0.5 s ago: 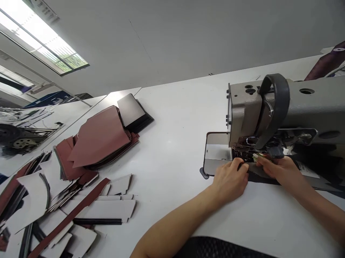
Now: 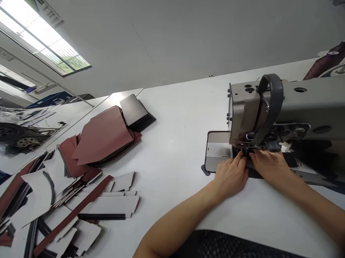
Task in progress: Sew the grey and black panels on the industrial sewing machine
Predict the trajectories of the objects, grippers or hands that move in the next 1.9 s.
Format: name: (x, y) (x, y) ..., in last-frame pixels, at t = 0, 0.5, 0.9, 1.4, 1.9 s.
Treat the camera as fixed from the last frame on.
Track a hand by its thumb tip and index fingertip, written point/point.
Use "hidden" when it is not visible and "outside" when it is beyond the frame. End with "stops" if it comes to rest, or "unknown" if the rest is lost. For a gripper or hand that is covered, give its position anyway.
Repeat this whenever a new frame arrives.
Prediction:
small black bobbin: hidden hidden hidden (242, 205) (270, 235)
left hand: (247, 171)/(245, 160) (244, 167)/(249, 158) (237, 167)/(239, 162) (240, 209)/(248, 205) (247, 232)/(253, 220)
right hand: (254, 153)/(253, 157) (253, 163)/(246, 161) (270, 180)/(258, 171) (265, 210)/(252, 204) (278, 250)/(267, 236)

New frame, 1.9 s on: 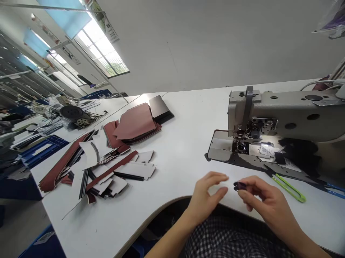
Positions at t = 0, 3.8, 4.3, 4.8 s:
small black bobbin: (239, 186) (190, 160) (219, 156) (285, 196)
left hand: (227, 191)/(233, 183) (193, 164)/(195, 162) (225, 160)/(228, 158) (290, 204)/(302, 201)

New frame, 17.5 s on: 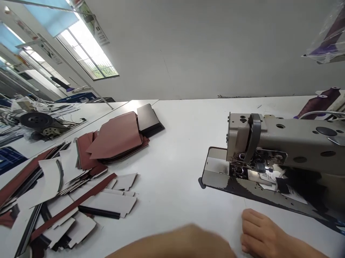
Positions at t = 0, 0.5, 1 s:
left hand: (237, 254)/outside (233, 131)/(234, 143) unknown
right hand: (245, 237)/(247, 246) (234, 239)/(239, 250) (233, 241)/(240, 251)

